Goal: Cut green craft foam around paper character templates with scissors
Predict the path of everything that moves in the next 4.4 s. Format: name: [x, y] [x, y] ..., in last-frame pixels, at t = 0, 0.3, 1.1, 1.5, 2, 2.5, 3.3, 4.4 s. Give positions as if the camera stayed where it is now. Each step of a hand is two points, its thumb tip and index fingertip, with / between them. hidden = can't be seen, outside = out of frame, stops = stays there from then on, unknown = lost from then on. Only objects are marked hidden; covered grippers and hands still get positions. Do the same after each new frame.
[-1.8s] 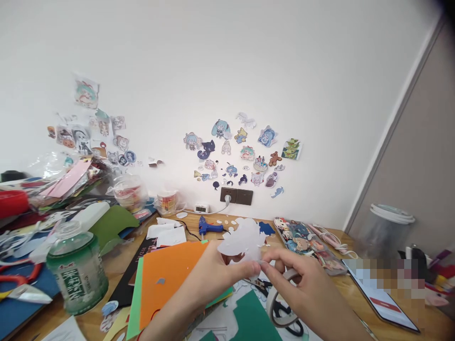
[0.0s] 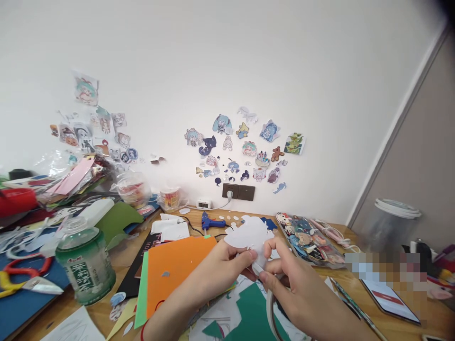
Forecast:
white paper character template: [249, 238] [250, 239] [242, 235] [240, 232] [247, 237] [253, 240] [255, 241] [266, 241]
roll of white double-sided tape: [277, 312] [278, 315] [266, 288] [285, 304] [277, 303] [266, 291] [272, 286] [278, 279]
left hand: [263, 250]/[266, 267] [263, 252]/[270, 264] [262, 257]/[257, 265] [248, 252]/[247, 247] [257, 259]/[253, 269] [247, 266]/[252, 265] [255, 271]/[245, 286] [261, 253]/[260, 264]
right hand: [264, 271]/[264, 263] [263, 271]/[265, 268] [267, 261]/[266, 272] [275, 263]/[277, 276] [265, 265]/[267, 266] [253, 270]/[251, 270] [260, 261]/[271, 252] [271, 260]/[272, 267]

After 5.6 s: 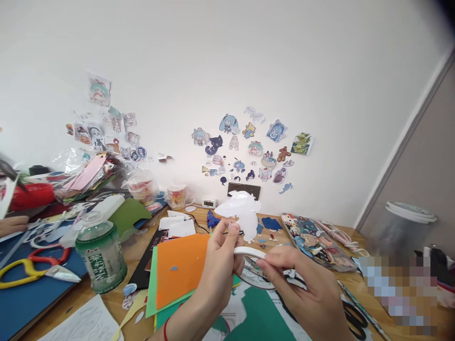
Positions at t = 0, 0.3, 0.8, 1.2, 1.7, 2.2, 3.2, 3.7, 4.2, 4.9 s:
white paper character template: [240, 212] [242, 212] [249, 225] [257, 229] [263, 239] [255, 238] [262, 259] [266, 263] [266, 266] [268, 268]
roll of white double-sided tape: [255, 266] [254, 266] [274, 261] [279, 275] [279, 275] [279, 275] hidden hidden hidden hidden
left hand: [240, 220]/[238, 233] [242, 221]/[240, 234] [258, 236]/[251, 241] [258, 243]/[250, 244] [266, 245]/[268, 239] [263, 246]/[269, 252] [269, 261]/[269, 278] [270, 268]/[268, 285] [273, 268]/[272, 288] [271, 270]/[271, 289]
right hand: [265, 262]/[270, 270] [265, 258]/[268, 261] [270, 246]/[275, 254] [270, 233]/[259, 236] [272, 235]/[275, 253] [274, 249]/[268, 246] [275, 261]/[268, 266] [283, 262]/[276, 274] [283, 265]/[275, 275] [285, 265]/[277, 276]

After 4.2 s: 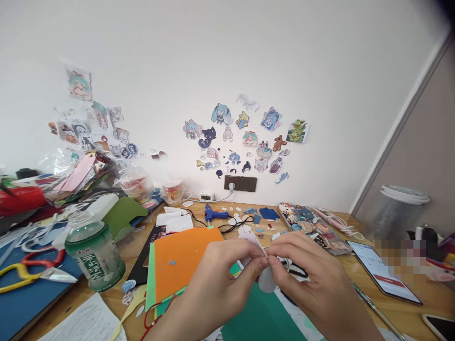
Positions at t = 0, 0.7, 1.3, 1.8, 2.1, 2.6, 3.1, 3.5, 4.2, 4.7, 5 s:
white paper character template: [259, 256] [262, 258] [264, 258] [263, 258] [264, 260] [264, 260] [266, 265] [267, 266] [263, 259] stops
left hand: [266, 258]/[266, 277] [265, 260]/[265, 278] [267, 263]/[268, 283] [268, 262]/[271, 279] [268, 264]/[271, 282] [268, 263]/[269, 282] [270, 268]/[272, 288] [270, 270]/[274, 287] [267, 268]/[269, 286] [267, 266]/[268, 281] [265, 263]/[269, 279]
right hand: [276, 254]/[269, 265] [279, 253]/[270, 265] [279, 256]/[272, 269] [281, 257]/[272, 266] [280, 257]/[271, 270] [277, 257]/[270, 266] [282, 258]/[275, 273] [282, 262]/[275, 276] [280, 259]/[273, 275] [278, 260]/[274, 274] [278, 257]/[272, 269]

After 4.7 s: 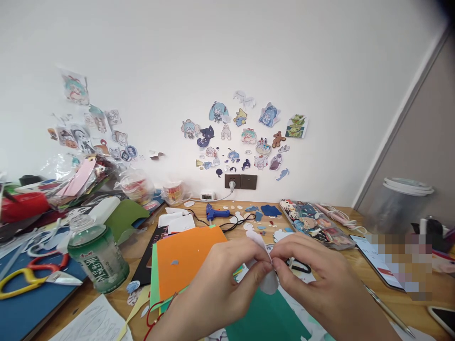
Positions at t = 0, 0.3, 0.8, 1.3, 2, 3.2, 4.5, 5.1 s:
white paper character template: [263, 256] [263, 253] [265, 254] [265, 257] [263, 257] [262, 257] [265, 235] [265, 242]
left hand: [267, 264]/[268, 279] [265, 261]/[269, 277] [265, 264]/[269, 280] [269, 266]/[271, 282] [265, 266]/[266, 282] [265, 263]/[266, 281] [260, 245]/[262, 246] [250, 231]/[251, 249]
right hand: [277, 257]/[274, 272] [278, 255]/[272, 267] [278, 256]/[274, 268] [280, 260]/[275, 271] [282, 262]/[274, 268] [281, 257]/[274, 270] [277, 238]/[272, 250] [294, 241]/[273, 232]

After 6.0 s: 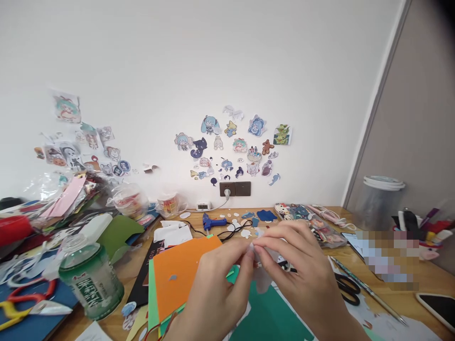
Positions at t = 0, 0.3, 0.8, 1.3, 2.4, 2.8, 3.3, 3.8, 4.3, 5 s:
white paper character template: [259, 262] [262, 277] [263, 273] [241, 229] [256, 260] [255, 264] [256, 271] [261, 271] [258, 274] [248, 252]
left hand: [254, 251]/[256, 273] [253, 257]/[253, 278] [256, 259]/[261, 274] [220, 222]/[228, 234] [251, 244]/[256, 248] [251, 248]/[260, 257] [252, 250]/[264, 254] [256, 259]/[266, 268] [254, 262]/[263, 272] [236, 236]/[240, 245]
right hand: [263, 243]/[255, 247] [266, 247]/[258, 254] [271, 244]/[267, 256] [296, 217]/[294, 227] [264, 241]/[257, 246] [262, 244]/[254, 247] [262, 246]/[255, 251] [266, 249]/[260, 258] [265, 253]/[260, 262] [292, 226]/[297, 240]

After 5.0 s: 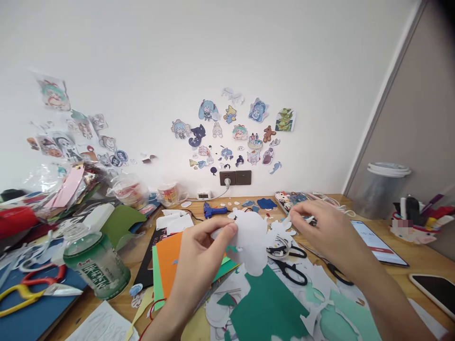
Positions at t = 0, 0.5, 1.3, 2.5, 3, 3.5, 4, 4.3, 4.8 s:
white paper character template: [248, 240] [248, 232] [250, 209] [248, 237] [245, 218] [240, 216] [236, 227] [238, 224] [241, 223]
left hand: [236, 224]/[240, 233] [236, 216]/[241, 227] [258, 231]/[256, 243] [260, 246]/[262, 263] [254, 231]/[253, 243] [252, 227]/[250, 239] [253, 237]/[253, 255] [253, 245]/[258, 260] [256, 249]/[261, 266]
right hand: [293, 214]/[297, 227] [262, 224]/[266, 241] [268, 226]/[265, 231] [270, 234]/[268, 247] [283, 225]/[294, 241] [273, 227]/[273, 236] [263, 236]/[258, 240] [267, 239]/[266, 249] [271, 243]/[271, 256]

